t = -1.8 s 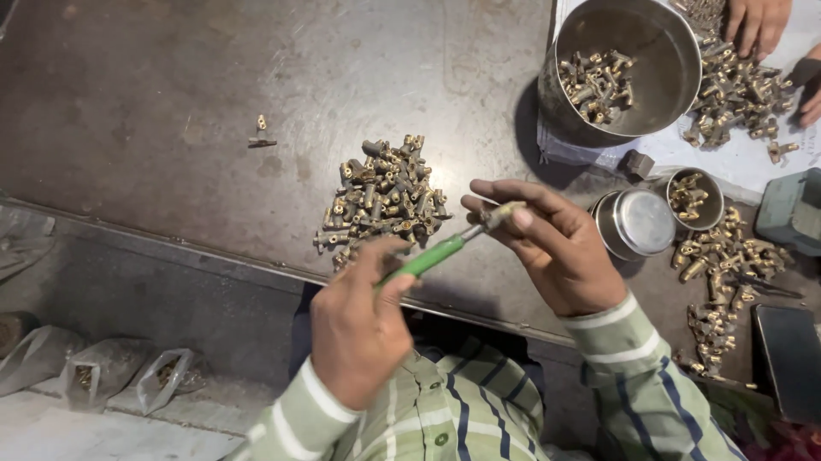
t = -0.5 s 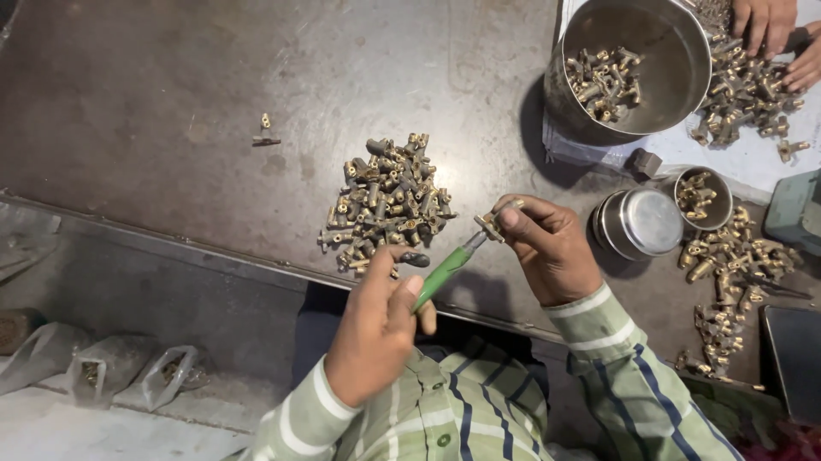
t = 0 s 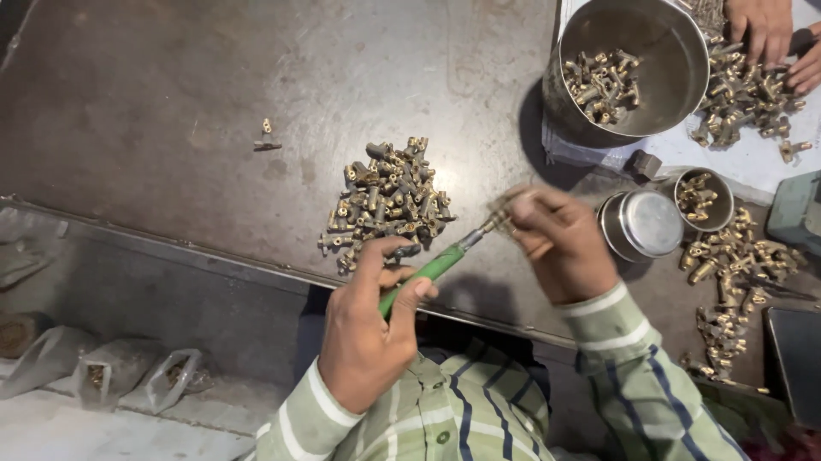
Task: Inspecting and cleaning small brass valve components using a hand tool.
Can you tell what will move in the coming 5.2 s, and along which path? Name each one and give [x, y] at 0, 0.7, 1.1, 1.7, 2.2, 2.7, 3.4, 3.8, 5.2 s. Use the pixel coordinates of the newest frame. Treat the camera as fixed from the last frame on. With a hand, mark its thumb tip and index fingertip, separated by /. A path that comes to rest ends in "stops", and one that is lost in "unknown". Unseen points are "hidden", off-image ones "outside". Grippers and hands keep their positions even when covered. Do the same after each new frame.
green-handled hand tool: [432, 269] [433, 289] [430, 272] [419, 278] [398, 269] [393, 276] [384, 328] [377, 326] [530, 321]
small brass valve: hidden hidden hidden hidden hidden [473, 219] [435, 281] [422, 273] hidden
left hand: [419, 280]/[407, 242] [408, 290]/[418, 262] [417, 283]/[407, 241] [409, 289]/[387, 241] [383, 282]/[362, 250] [384, 284]/[361, 254] [379, 337]/[356, 301] [373, 338]/[351, 302] [388, 273]/[439, 215]
right hand: [522, 206]/[510, 201] [543, 210]/[528, 200] [519, 238]/[495, 205] [510, 235]/[501, 217] [505, 166]/[506, 154] [484, 214]/[481, 204] [483, 239]/[469, 232] [447, 242]/[436, 233] [499, 276]/[474, 245]

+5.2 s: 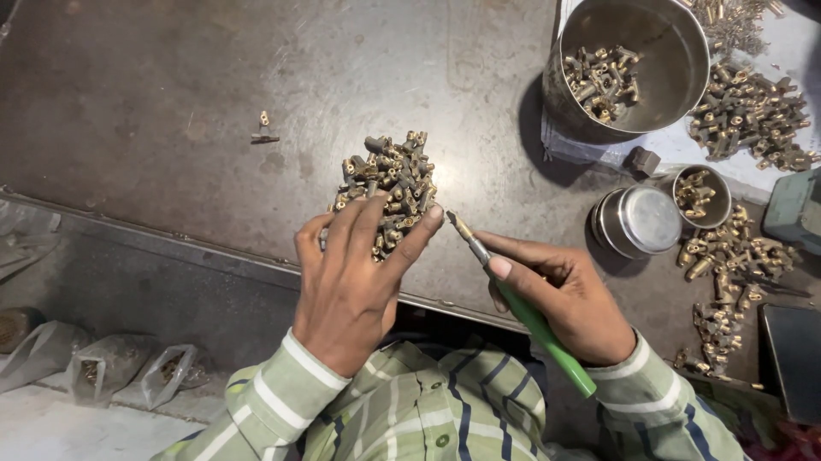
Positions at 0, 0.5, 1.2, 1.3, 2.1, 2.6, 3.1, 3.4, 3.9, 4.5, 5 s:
green-handled hand tool: [529, 316] [536, 313] [425, 252] [436, 251] [399, 254] [409, 270] [425, 274] [425, 270] [426, 266] [419, 259] [420, 259]
small brass valve: hidden hidden [516, 199] [504, 211] [478, 214] [470, 221] [477, 214] [485, 218] [528, 181] [479, 226] [517, 195]
left hand: [386, 267]/[439, 208] [419, 268]/[441, 200] [399, 276]/[396, 242] [394, 290]/[421, 250] [384, 261]/[370, 238] [393, 283]/[384, 246] [407, 286]/[404, 255] [415, 279]/[402, 244] [413, 272]/[400, 239] [404, 278]/[397, 254] [414, 272]/[387, 245]
right hand: [498, 271]/[473, 240] [509, 260]/[475, 233] [550, 181]/[525, 174] [536, 189]/[514, 180] [503, 203]/[491, 188] [489, 220]/[473, 198] [498, 214]/[484, 203] [500, 213]/[489, 205] [546, 178]/[526, 193] [492, 212]/[478, 215] [550, 184]/[535, 172]

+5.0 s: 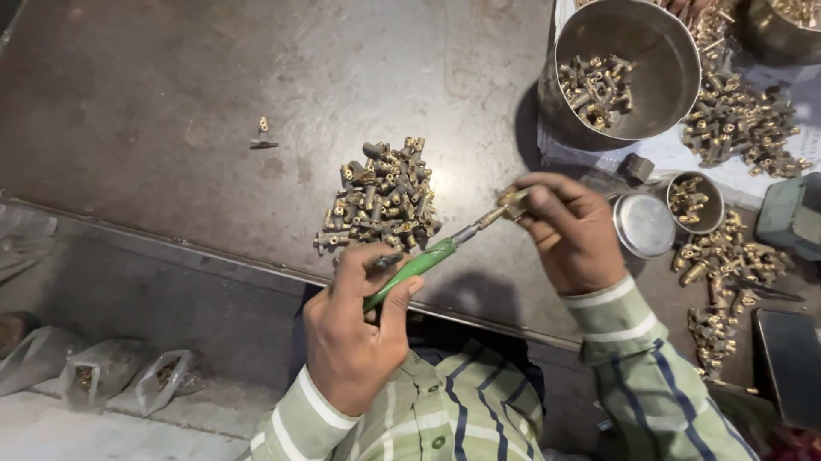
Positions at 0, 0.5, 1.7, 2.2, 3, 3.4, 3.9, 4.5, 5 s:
green-handled hand tool: [421, 264] [409, 260] [391, 276] [372, 273] [441, 246] [395, 288] [402, 296] [378, 316] [383, 310]
small brass valve: [516, 201] [476, 223] hidden hidden hidden hidden hidden hidden hidden
small brass valve: hidden hidden [415, 147] [410, 145] [500, 210] [454, 239] [445, 245] [421, 278] [418, 271]
left hand: [414, 277]/[388, 250] [393, 279]/[386, 262] [386, 285]/[361, 256] [366, 286]/[339, 260] [427, 269]/[427, 231] [390, 296]/[380, 260] [386, 299]/[381, 270] [382, 324]/[366, 287] [386, 317]/[365, 282]
right hand: [549, 190]/[533, 178] [507, 210]/[485, 212] [603, 125]/[598, 123] [402, 138]/[410, 130] [507, 202]/[498, 190] [460, 240]/[455, 224] [457, 247]/[449, 232] [434, 278]/[426, 258] [430, 266]/[422, 242]

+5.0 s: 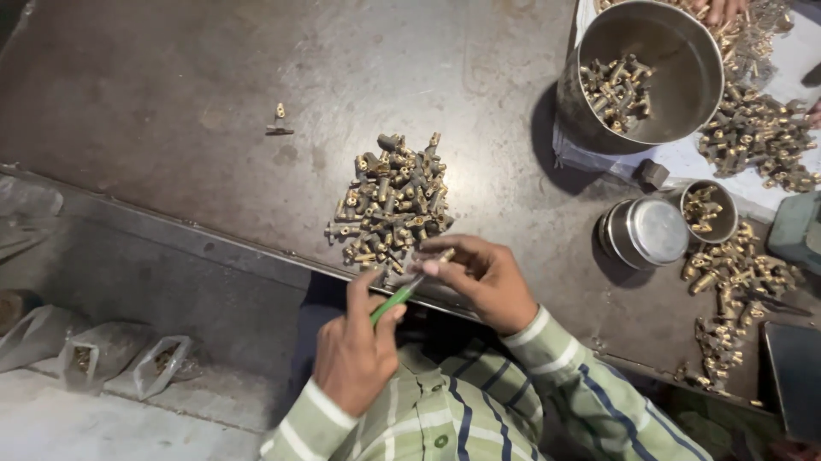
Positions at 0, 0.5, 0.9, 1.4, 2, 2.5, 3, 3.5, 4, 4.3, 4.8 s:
green-handled hand tool: [393, 301] [453, 304] [554, 334] [551, 352] [546, 342] [552, 337] [425, 259] [452, 259] [428, 271] [436, 258] [452, 276]
small brass valve: [435, 260] [514, 273] [534, 283] [564, 298] [560, 286] [533, 263] [507, 239] [531, 223] [519, 232] [516, 225] [524, 227]
left hand: [394, 308]/[376, 272] [450, 272]/[446, 249] [436, 304]/[433, 225] [417, 291]/[476, 228] [431, 286]/[471, 227] [440, 286]/[488, 229] [406, 272]/[393, 236] [430, 274]/[438, 243] [407, 274]/[399, 240] [420, 270]/[414, 236] [431, 285]/[433, 256]
right hand: [441, 259]/[434, 234] [474, 271]/[455, 263] [516, 284]/[499, 252] [507, 297]/[486, 266] [506, 292]/[489, 260] [522, 279]/[493, 253] [508, 224]/[487, 206] [537, 219]/[511, 194] [526, 239]/[510, 211] [522, 229]/[507, 222] [528, 233]/[512, 224]

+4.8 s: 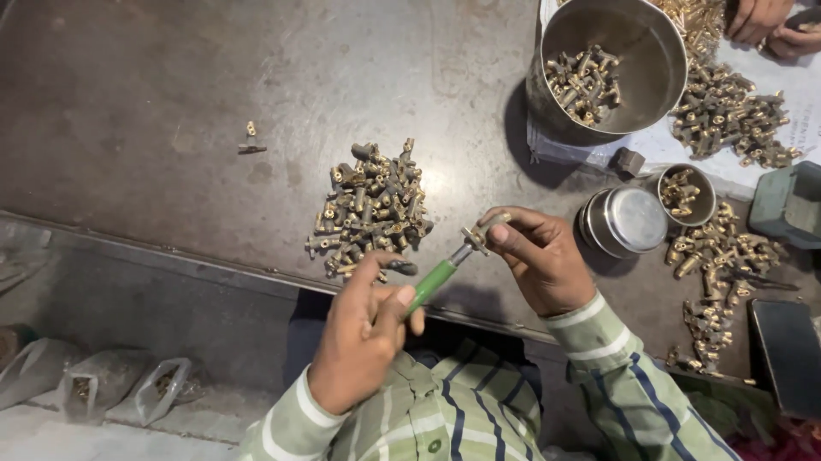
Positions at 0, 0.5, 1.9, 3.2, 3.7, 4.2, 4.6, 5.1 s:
green-handled hand tool: [430, 283] [418, 285] [411, 287] [348, 281] [325, 273] [425, 255] [356, 344] [397, 306]
small brass valve: [485, 233] [516, 205] [480, 239] hidden hidden hidden hidden hidden
small brass valve: [407, 151] [407, 151] [407, 151] [407, 151] [430, 152] [471, 213] [404, 288] [438, 245]
left hand: [408, 294]/[410, 264] [406, 294]/[398, 259] [403, 293]/[389, 252] [342, 301]/[318, 262] [318, 291]/[292, 259] [420, 273]/[414, 234] [349, 358]/[324, 325] [389, 315]/[368, 277]
right hand: [502, 234]/[486, 225] [539, 199]/[524, 196] [513, 235]/[493, 214] [461, 179]/[460, 177] [442, 139]/[442, 132] [486, 210]/[482, 196] [466, 229]/[448, 222] [457, 229]/[447, 216]

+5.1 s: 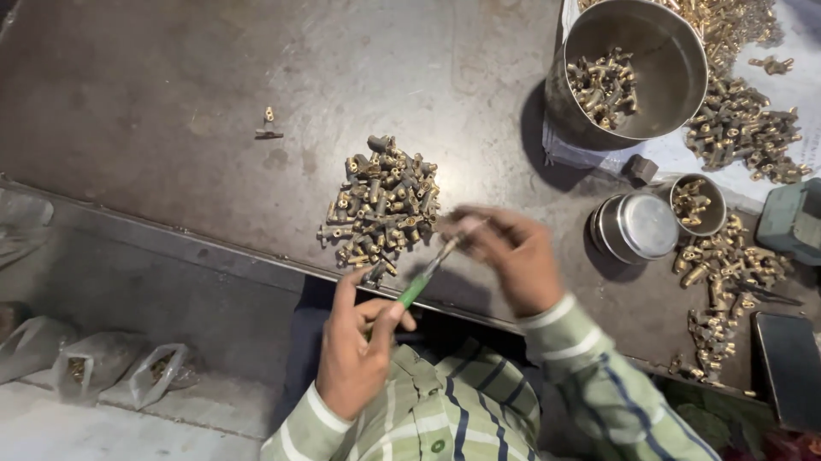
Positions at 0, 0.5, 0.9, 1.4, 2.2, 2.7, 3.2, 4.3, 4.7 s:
green-handled hand tool: [405, 298] [522, 295] [530, 337] [536, 333] [531, 325] [422, 252] [436, 256] stops
small brass valve: [458, 236] hidden hidden hidden hidden [496, 241] [517, 211] [492, 215] [494, 215]
left hand: [397, 307]/[377, 268] [442, 298]/[418, 228] [378, 268]/[446, 220] [423, 284]/[464, 220] [440, 297]/[452, 218] [410, 269]/[396, 235] [415, 272]/[415, 242] [415, 265]/[402, 234] [422, 274]/[417, 233]
right hand: [469, 225]/[459, 212] [509, 253]/[487, 233] [496, 286]/[471, 259] [505, 284]/[480, 255] [512, 268]/[476, 245] [496, 221]/[473, 203] [529, 214]/[505, 181] [508, 215]/[494, 204] [510, 214]/[494, 205]

